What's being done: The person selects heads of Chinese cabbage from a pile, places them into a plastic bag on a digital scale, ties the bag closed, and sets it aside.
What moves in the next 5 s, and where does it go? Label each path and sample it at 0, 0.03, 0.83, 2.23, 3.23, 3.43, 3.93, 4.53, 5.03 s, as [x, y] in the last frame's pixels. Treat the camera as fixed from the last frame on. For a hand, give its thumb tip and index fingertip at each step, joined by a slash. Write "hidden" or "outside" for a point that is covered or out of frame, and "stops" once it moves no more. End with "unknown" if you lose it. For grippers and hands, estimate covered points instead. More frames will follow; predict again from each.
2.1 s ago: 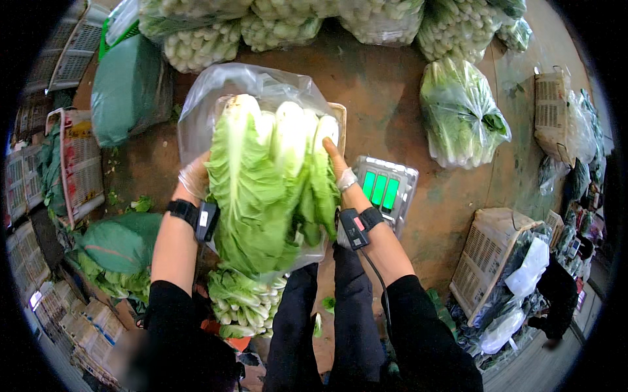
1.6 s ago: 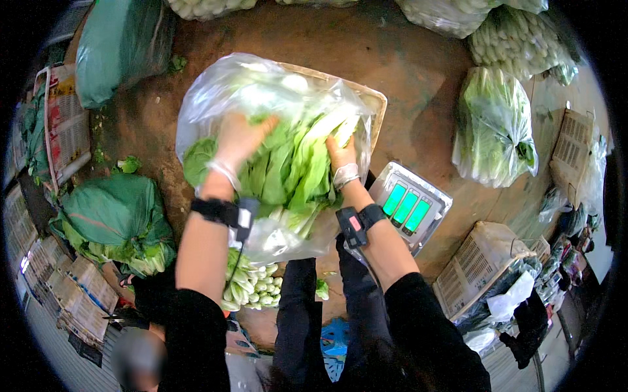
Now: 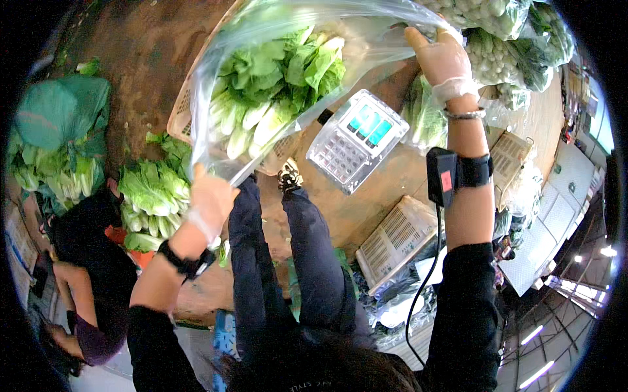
clear plastic bag: [289, 69] [286, 72] [235, 139] stops
bunch of Chinese cabbage: hidden hidden hidden [226, 254] [214, 246] [215, 249] [218, 244] [216, 244] [216, 249]
left hand: [238, 197]/[221, 192] [235, 203]/[218, 198] [255, 279]/[258, 279] [232, 243]/[230, 239] [225, 248]/[221, 240] [223, 249]/[219, 240] [225, 245]/[221, 237] [220, 247]/[217, 237] [221, 250]/[216, 241]
right hand: [409, 32]/[437, 23] [409, 32]/[437, 25] [244, 252]/[245, 241] [212, 253]/[206, 251] [171, 244]/[161, 237] [175, 243]/[161, 236] [177, 264]/[164, 255] [194, 249]/[183, 246] [209, 257]/[199, 253]

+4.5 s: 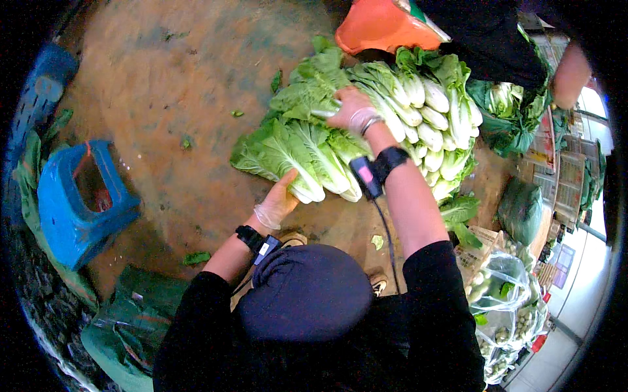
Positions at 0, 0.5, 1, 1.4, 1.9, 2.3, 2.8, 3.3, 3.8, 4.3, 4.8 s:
bunch of Chinese cabbage: [287, 159] [274, 153] [283, 155] [287, 149] [289, 148] [288, 142] [274, 170] [279, 168] [249, 141] [423, 115] [485, 340]
left hand: [289, 172]/[299, 166] [278, 167]/[292, 162] [277, 181]/[290, 176] [277, 172]/[288, 168] [276, 180]/[284, 174] [273, 172]/[281, 167] [279, 205]/[287, 203] [267, 204]/[274, 201] [266, 195]/[266, 189] [387, 217]/[374, 198] [503, 293]/[502, 286]
right hand: [325, 122]/[333, 102] [304, 148]/[318, 129] [312, 175]/[324, 155] [323, 163]/[340, 144] [337, 158]/[342, 158] [322, 145]/[333, 165] [318, 190]/[334, 181] [317, 192]/[316, 184] [302, 186]/[291, 165] [447, 257]/[418, 206] [495, 373]/[486, 350]

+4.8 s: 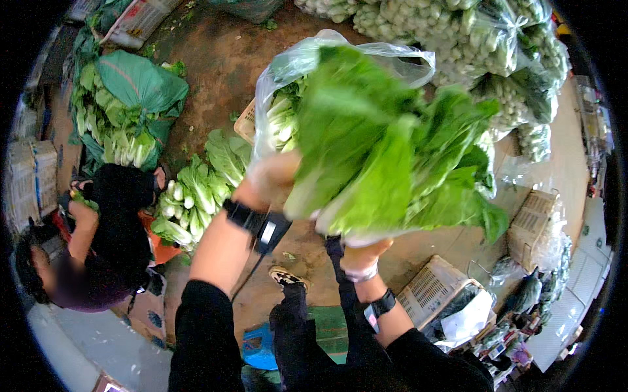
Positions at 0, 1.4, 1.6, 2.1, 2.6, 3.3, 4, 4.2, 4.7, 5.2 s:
clear plastic bag: [299, 78] [313, 83] [294, 65] [302, 103] [301, 112] [289, 110] [296, 131] stops
bunch of Chinese cabbage: [383, 152] [310, 130] [309, 132] [306, 131] [306, 127] [315, 126] [305, 139] stops
bunch of Chinese cabbage: hidden hidden hidden hidden hidden hidden hidden hidden [236, 250] [223, 269]
left hand: [287, 159]/[284, 145] [261, 102]/[257, 79] [259, 79]/[242, 55] [257, 158]/[257, 160] [263, 191]/[263, 188] [297, 160]/[300, 154] [273, 253]/[275, 252] [270, 200]/[264, 198] [242, 265]/[243, 259] [228, 266]/[227, 261]
right hand: [386, 236]/[361, 202] [292, 146]/[289, 130] [293, 137]/[290, 121] [293, 131]/[289, 115] [284, 142]/[282, 118] [289, 108]/[281, 113] [287, 250]/[290, 248] [278, 228]/[285, 222] [252, 245]/[251, 239] [193, 243]/[176, 240]

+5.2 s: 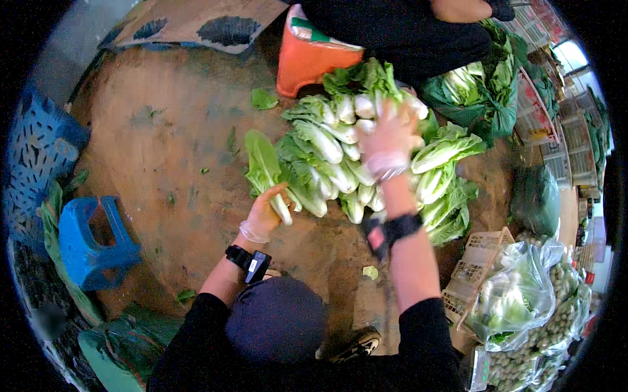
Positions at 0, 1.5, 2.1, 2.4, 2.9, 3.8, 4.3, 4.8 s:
bunch of Chinese cabbage: [267, 174] [301, 115] [304, 108] [294, 109] [298, 108] [282, 153] [485, 231] [546, 343]
left hand: [278, 187]/[285, 184] [306, 116]/[315, 118] [305, 109]/[314, 109] [300, 110]/[308, 110] [281, 118]/[297, 117] [261, 155]/[269, 154] [383, 273]/[375, 262] outside/[491, 380]
right hand: [361, 130]/[380, 100] [391, 83]/[412, 69] [349, 99]/[370, 91] [361, 119]/[365, 104] [319, 118]/[348, 116] [274, 200]/[315, 172] [510, 363]/[496, 304] [549, 351]/[550, 330]

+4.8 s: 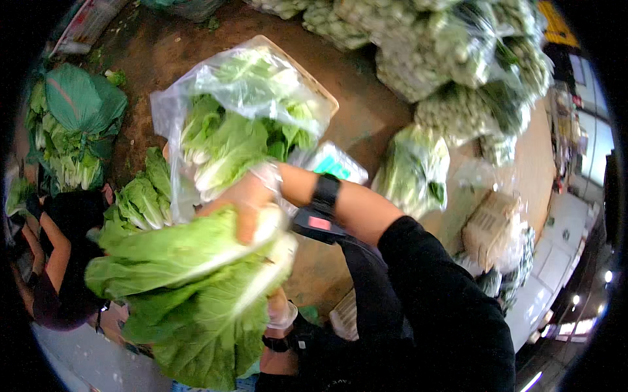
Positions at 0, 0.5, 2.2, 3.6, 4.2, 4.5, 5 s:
clear plastic bag: [240, 118] [240, 118] [238, 120] [259, 121] [251, 120] [259, 88] [271, 105]
bunch of Chinese cabbage: [201, 284] [318, 88] [279, 98] [277, 112] [267, 94] stops
head of Chinese cabbage: hidden hidden hidden [304, 25] [262, 109] [258, 97] hidden
left hand: [269, 281]/[258, 271] [365, 122]/[366, 123] [318, 101]/[313, 102] [309, 102]/[285, 90] [294, 82]/[290, 78] [291, 83]/[272, 76] [273, 53]/[256, 46]
right hand: [238, 247]/[208, 237] [369, 71]/[346, 65] [383, 72]/[387, 71] [318, 31]/[312, 32] [328, 63]/[323, 53] [350, 22]/[355, 32] [371, 75]/[364, 83]

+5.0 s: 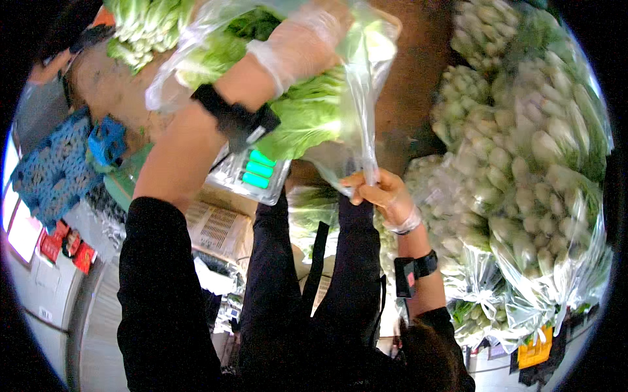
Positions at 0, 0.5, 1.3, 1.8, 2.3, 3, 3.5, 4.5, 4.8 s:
clear plastic bag: [294, 73] [289, 81] [270, 75] [297, 65] [277, 66] stops
bunch of Chinese cabbage: hidden hidden [116, 58] [116, 58] [116, 58] [116, 68] [101, 74] [123, 178] [134, 172]
left hand: [352, 52]/[356, 25] [336, 158]/[346, 141] [339, 143]/[356, 107] [152, 137]/[158, 136] [133, 102]/[135, 106] [128, 64]/[135, 60] [116, 83]/[122, 75] [137, 206]/[151, 184] [200, 196]/[215, 172]
right hand: [362, 190]/[352, 181] [360, 190]/[356, 197] [348, 222]/[350, 235] [305, 209]/[334, 194] [129, 113]/[139, 112] [126, 45]/[142, 35] [114, 83]/[122, 75] [136, 204]/[162, 178] [176, 216]/[181, 152]

